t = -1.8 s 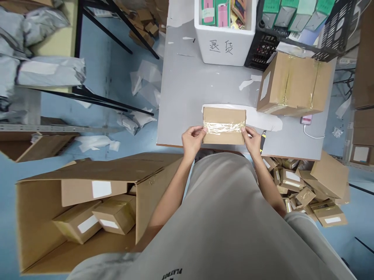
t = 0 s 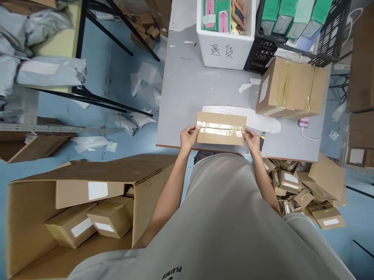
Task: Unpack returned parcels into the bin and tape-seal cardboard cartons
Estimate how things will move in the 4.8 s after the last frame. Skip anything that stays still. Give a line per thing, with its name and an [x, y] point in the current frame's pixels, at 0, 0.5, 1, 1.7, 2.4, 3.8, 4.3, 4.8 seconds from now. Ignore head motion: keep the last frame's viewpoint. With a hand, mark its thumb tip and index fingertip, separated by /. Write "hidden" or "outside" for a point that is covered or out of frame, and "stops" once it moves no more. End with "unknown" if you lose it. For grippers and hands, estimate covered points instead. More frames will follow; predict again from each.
small taped cardboard parcel: [221, 128] [237, 130] [239, 130] [218, 120] [206, 123] [217, 128] stops
taped carton with white label: [277, 87] [277, 87] [277, 87] [277, 87] [277, 87] hidden [267, 88] [250, 84]
narrower taped cardboard carton: [310, 91] [310, 91] [310, 91] [310, 91] [310, 91] hidden [302, 92] [283, 84]
left hand: [201, 125]/[198, 127] [243, 135]/[240, 124] [259, 136]/[260, 124] [194, 122]/[197, 119] [191, 121]/[193, 125] unknown
right hand: [242, 131]/[243, 129] [262, 133]/[260, 134] unknown

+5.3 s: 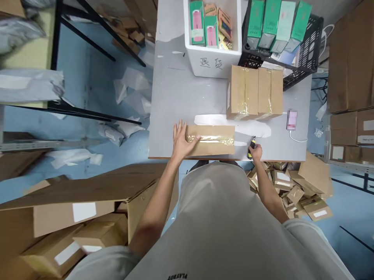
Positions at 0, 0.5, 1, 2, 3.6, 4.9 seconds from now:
small taped cardboard parcel: [210, 140] [208, 140] [208, 140] [208, 140] [220, 141] [218, 139]
black and yellow utility knife: [252, 148] [228, 138] [200, 142] [231, 138] [245, 142] [202, 150]
left hand: [200, 137]/[188, 122] [192, 147]/[194, 133] [194, 149]/[196, 133] [192, 148]/[193, 132] unknown
right hand: [249, 146]/[253, 145] [227, 135]/[228, 139] [197, 143]/[200, 140] [225, 139]/[225, 141] [235, 138]/[242, 143] [201, 151]/[202, 149]

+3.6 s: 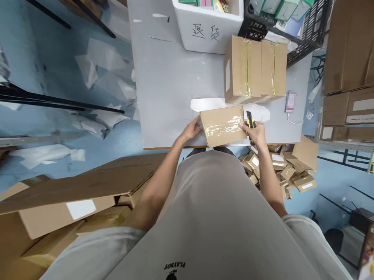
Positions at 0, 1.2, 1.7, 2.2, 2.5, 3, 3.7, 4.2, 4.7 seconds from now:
black and yellow utility knife: [251, 126] [209, 135] [207, 137] [207, 145] [244, 134] [244, 134] [244, 126] [244, 137] [252, 134]
right hand: [240, 122]/[246, 127] [207, 137]/[206, 135] [207, 142]/[208, 141] [210, 151]/[208, 147] [241, 135]/[238, 132] [244, 134]/[240, 128] [245, 128]/[242, 127] [247, 137]/[244, 135] [248, 133]/[245, 134]

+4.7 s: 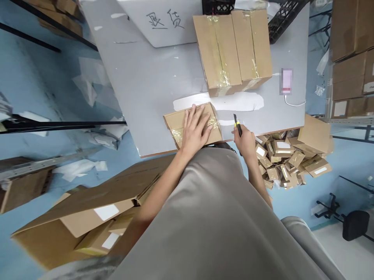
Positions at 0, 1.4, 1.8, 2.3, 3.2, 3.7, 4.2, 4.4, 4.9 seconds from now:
small taped cardboard parcel: [193, 126] [202, 127] [202, 127] [202, 127] [200, 128] [192, 132] [209, 126] stops
black and yellow utility knife: [238, 128] [206, 131] [195, 132] [199, 129] [248, 123] [231, 129] [240, 124] [243, 127] [196, 143]
left hand: [211, 127]/[211, 113] [185, 138]/[185, 124] [187, 138]/[187, 123] [185, 138]/[186, 123] [181, 138]/[177, 126] [166, 140]/[160, 130] unknown
right hand: [233, 128]/[232, 128] [204, 132]/[204, 128] [193, 134]/[196, 133] [193, 130]/[193, 131] [243, 123]/[241, 124] [219, 125]/[223, 127] [226, 120]/[232, 121] [231, 120]/[234, 124] [192, 145]/[194, 142]

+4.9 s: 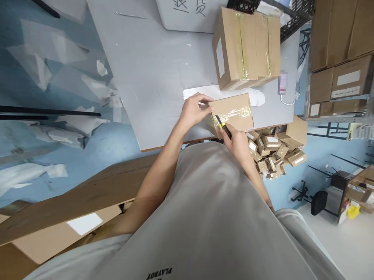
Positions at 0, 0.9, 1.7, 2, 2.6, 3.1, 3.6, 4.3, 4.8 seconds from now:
black and yellow utility knife: [225, 128] [216, 131] [261, 123] [264, 119] [263, 116] [263, 120] [263, 123] [266, 122] [262, 125]
left hand: [213, 110]/[212, 102] [212, 110]/[214, 104] [234, 112]/[235, 102] [247, 118]/[248, 111] [243, 118]/[246, 110] [244, 123]/[245, 117] [243, 122]/[246, 116] [244, 121]/[247, 114] [246, 121]/[247, 116]
right hand: [222, 130]/[220, 128] [219, 135]/[217, 135] [252, 125]/[250, 119] [253, 123]/[250, 114] [253, 123]/[249, 114] [254, 128]/[252, 120] [254, 133]/[252, 124] [256, 129]/[254, 121] [254, 132]/[251, 125]

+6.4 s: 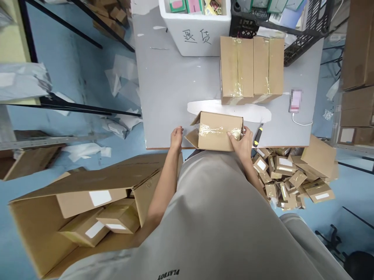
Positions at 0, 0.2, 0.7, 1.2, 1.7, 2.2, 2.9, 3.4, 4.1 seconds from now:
small taped cardboard parcel: [219, 131] [230, 130] [222, 127] [201, 119] [201, 123] [200, 115] [204, 124] [203, 115] [199, 115]
left hand: [180, 125]/[184, 127] [190, 121]/[194, 124] [198, 120]/[199, 116] [182, 128]/[180, 116] [188, 138]/[177, 113] [198, 138]/[198, 122] [187, 133]/[177, 117] [194, 122]/[200, 123] [185, 131]/[180, 116]
right hand: [228, 133]/[244, 125] [242, 131]/[250, 127] [250, 131]/[249, 128] [226, 118]/[227, 117] [217, 109]/[218, 100] [210, 111]/[215, 94] [239, 119]/[241, 113] [216, 113]/[212, 95] [210, 118]/[210, 97]

